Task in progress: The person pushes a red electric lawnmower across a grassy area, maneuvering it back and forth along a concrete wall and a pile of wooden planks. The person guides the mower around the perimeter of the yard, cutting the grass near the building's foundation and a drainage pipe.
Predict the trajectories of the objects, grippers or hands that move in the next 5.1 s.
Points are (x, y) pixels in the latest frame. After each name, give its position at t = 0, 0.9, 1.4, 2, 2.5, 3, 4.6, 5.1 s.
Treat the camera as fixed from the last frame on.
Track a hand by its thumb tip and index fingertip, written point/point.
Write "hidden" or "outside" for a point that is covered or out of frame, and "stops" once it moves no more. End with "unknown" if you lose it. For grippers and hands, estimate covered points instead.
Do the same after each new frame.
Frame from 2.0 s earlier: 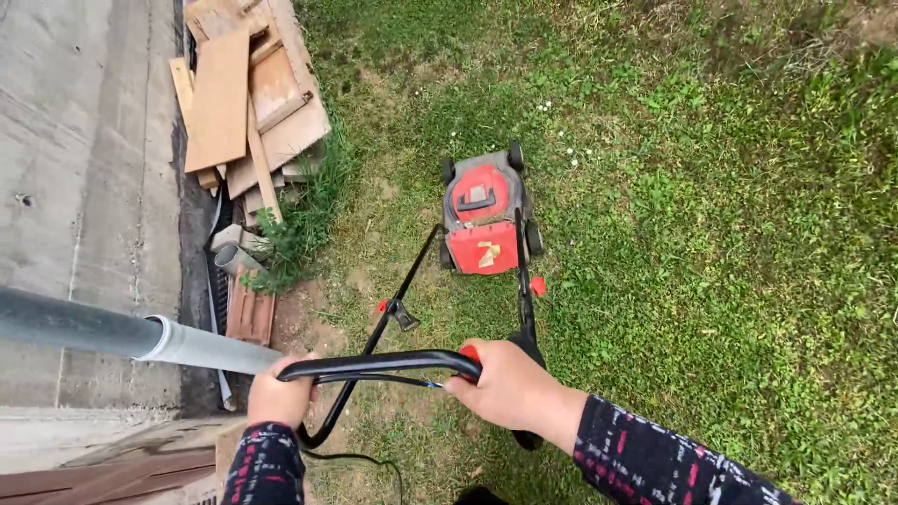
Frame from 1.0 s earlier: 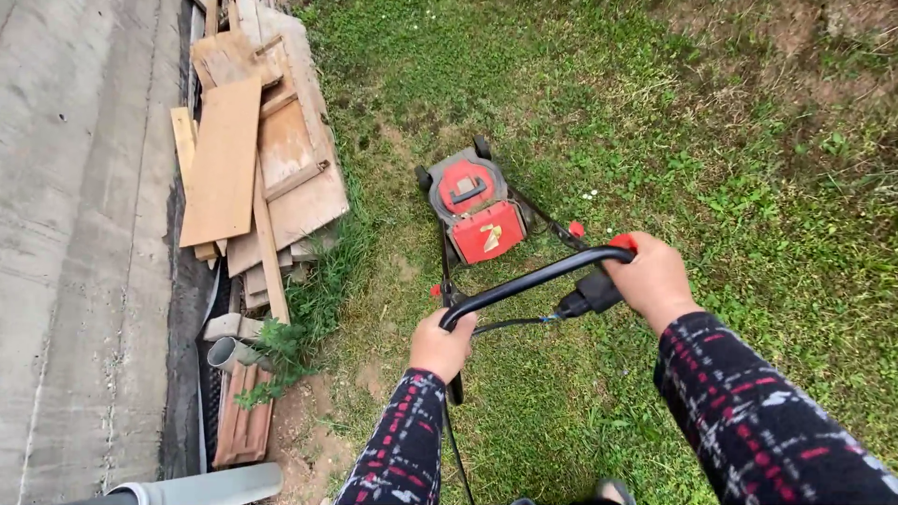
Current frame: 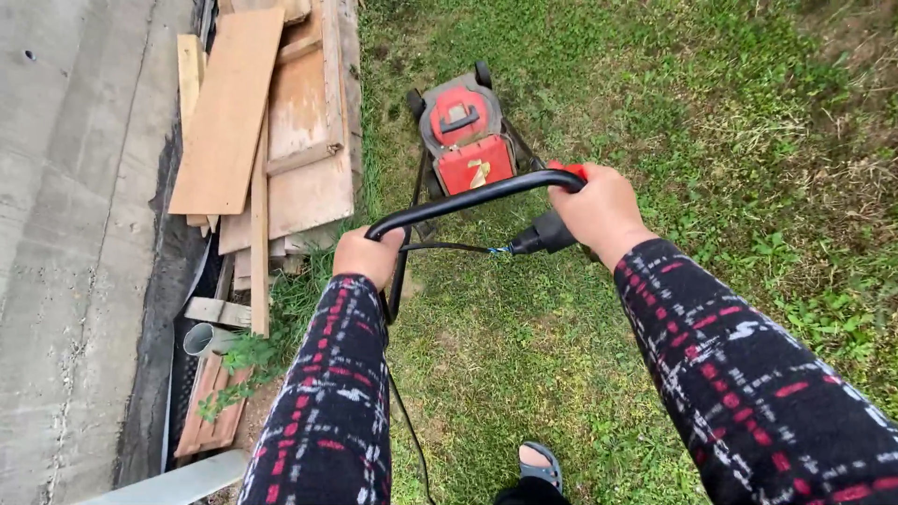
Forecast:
red electric lawnmower: (467, 144) (402, 369) outside outside outside outside hidden outside
left hand: (401, 236)/(394, 251) (343, 486)/(343, 484) outside outside outside outside unknown
right hand: (550, 185)/(559, 190) outside outside outside outside outside unknown

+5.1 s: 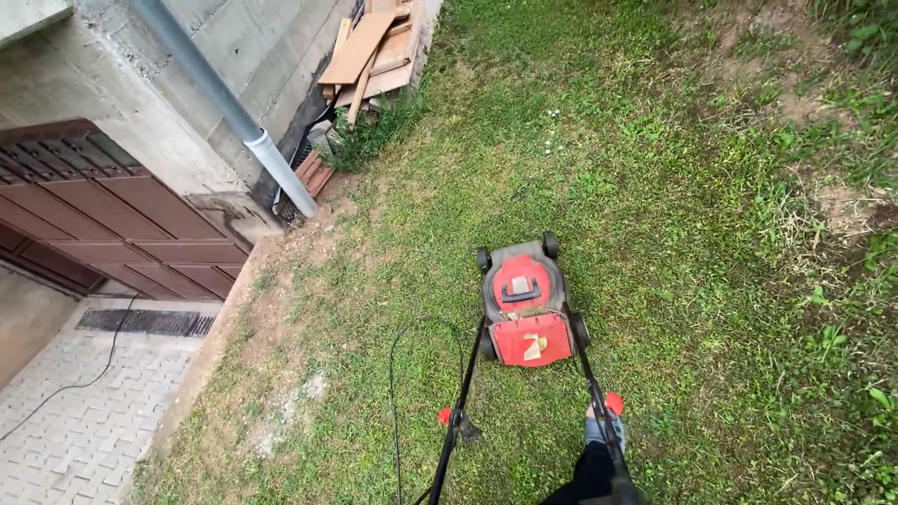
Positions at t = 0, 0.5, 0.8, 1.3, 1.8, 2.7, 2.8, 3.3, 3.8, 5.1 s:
red electric lawnmower: (521, 257) (523, 259) (525, 200) (530, 139) (516, 87) (515, 6) (517, 1) outside outside (553, 91)

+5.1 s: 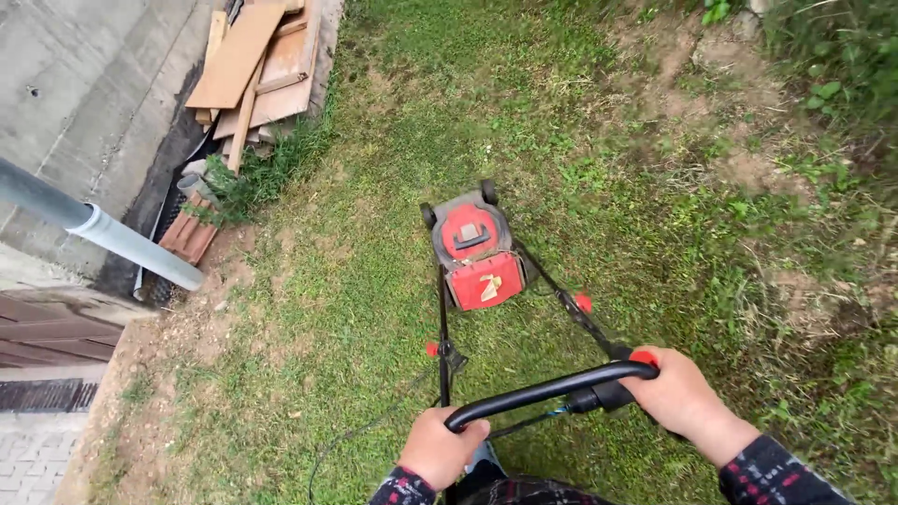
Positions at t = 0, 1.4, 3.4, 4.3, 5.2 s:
red electric lawnmower: (477, 258) outside (529, 240) (525, 161) (574, 31)
left hand: (484, 425)/(471, 450) outside (341, 369)/(344, 360) (331, 210)/(324, 227) (432, 83)/(434, 94)
right hand: (625, 377)/(622, 379) outside (473, 399)/(474, 397) (424, 279)/(425, 280) (529, 95)/(536, 101)

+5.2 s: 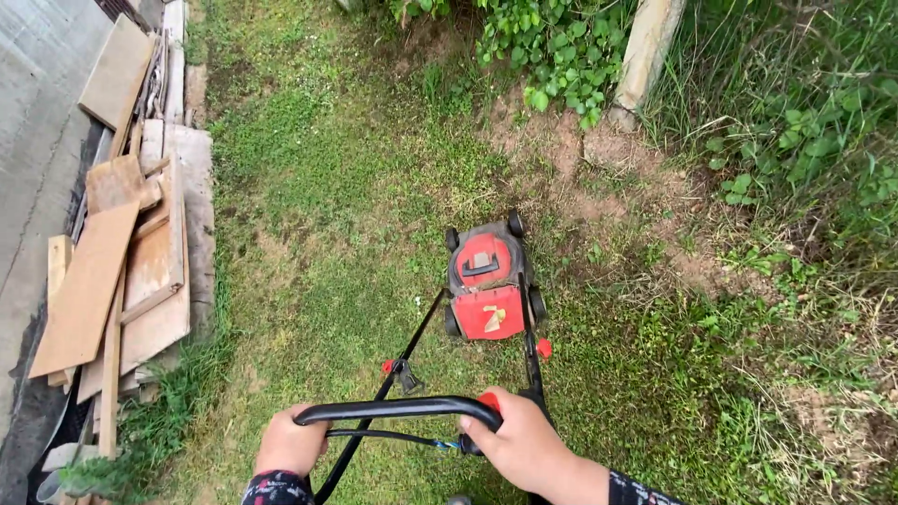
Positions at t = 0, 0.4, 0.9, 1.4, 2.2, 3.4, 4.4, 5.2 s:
red electric lawnmower: (487, 288) (468, 230) (434, 158) (426, 102) (424, 42) (455, 146) (580, 256) (737, 502)
left hand: (322, 418)/(329, 436) (322, 351)/(328, 363) (357, 279)/(358, 292) (390, 193)/(394, 198) (371, 113)/(370, 125) (431, 260)/(433, 268) (592, 435)/(590, 454) outside
right hand: (464, 420)/(476, 422) (440, 347)/(454, 351) (439, 272)/(438, 273) (478, 165)/(477, 165) (430, 54)/(437, 57) (527, 213)/(533, 217) (721, 340)/(710, 332) outside

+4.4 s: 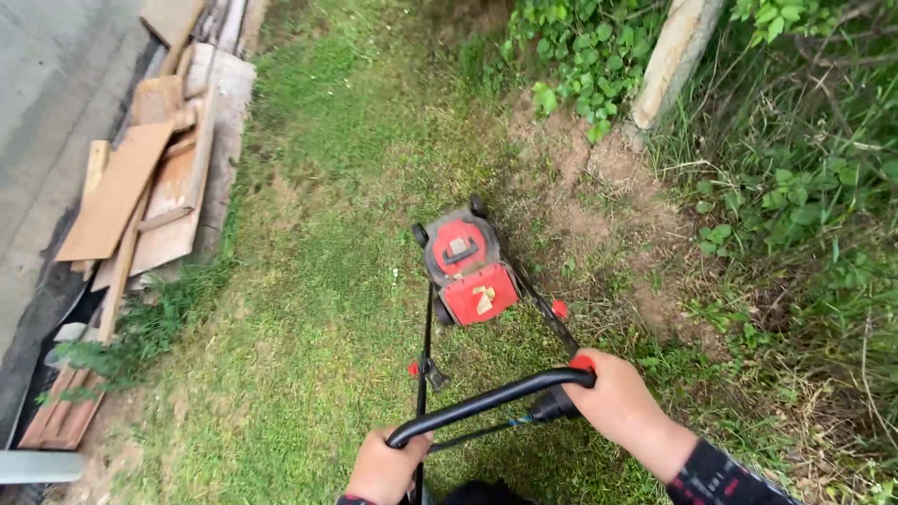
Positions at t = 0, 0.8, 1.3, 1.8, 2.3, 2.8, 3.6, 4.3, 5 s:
red electric lawnmower: (469, 271) outside outside outside (463, 406) (431, 300) (370, 188) (349, 108) (337, 105)
left hand: (428, 431)/(420, 446) outside unknown
right hand: (562, 379)/(563, 369) outside outside outside outside (549, 331)/(554, 337) (486, 227)/(492, 220) (408, 149)/(414, 151) (392, 137)/(399, 140)

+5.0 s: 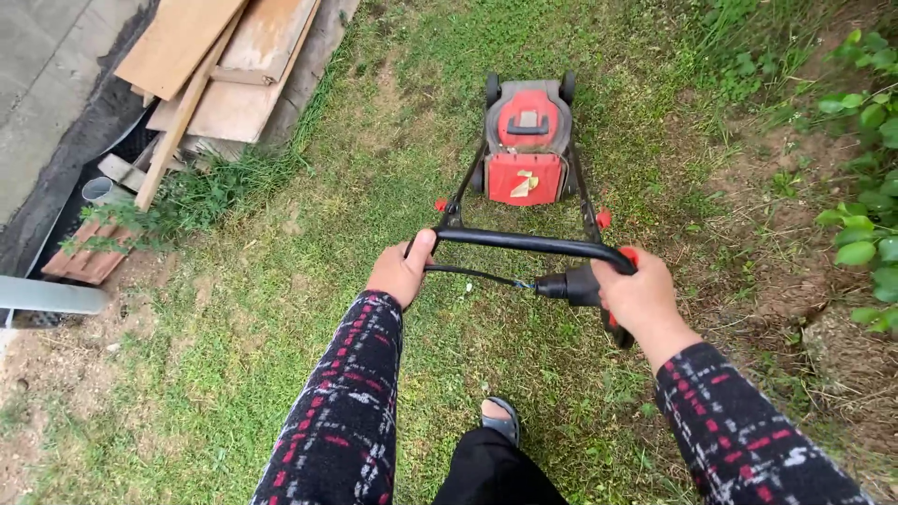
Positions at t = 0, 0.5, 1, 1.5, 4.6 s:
red electric lawnmower: (526, 151) (458, 304) (368, 477) outside outside
left hand: (432, 235)/(434, 268) (363, 413)/(370, 433) outside outside (370, 23)/(387, 62)
right hand: (589, 267)/(596, 273) (513, 474)/(519, 488) outside outside (464, 161)/(471, 157)

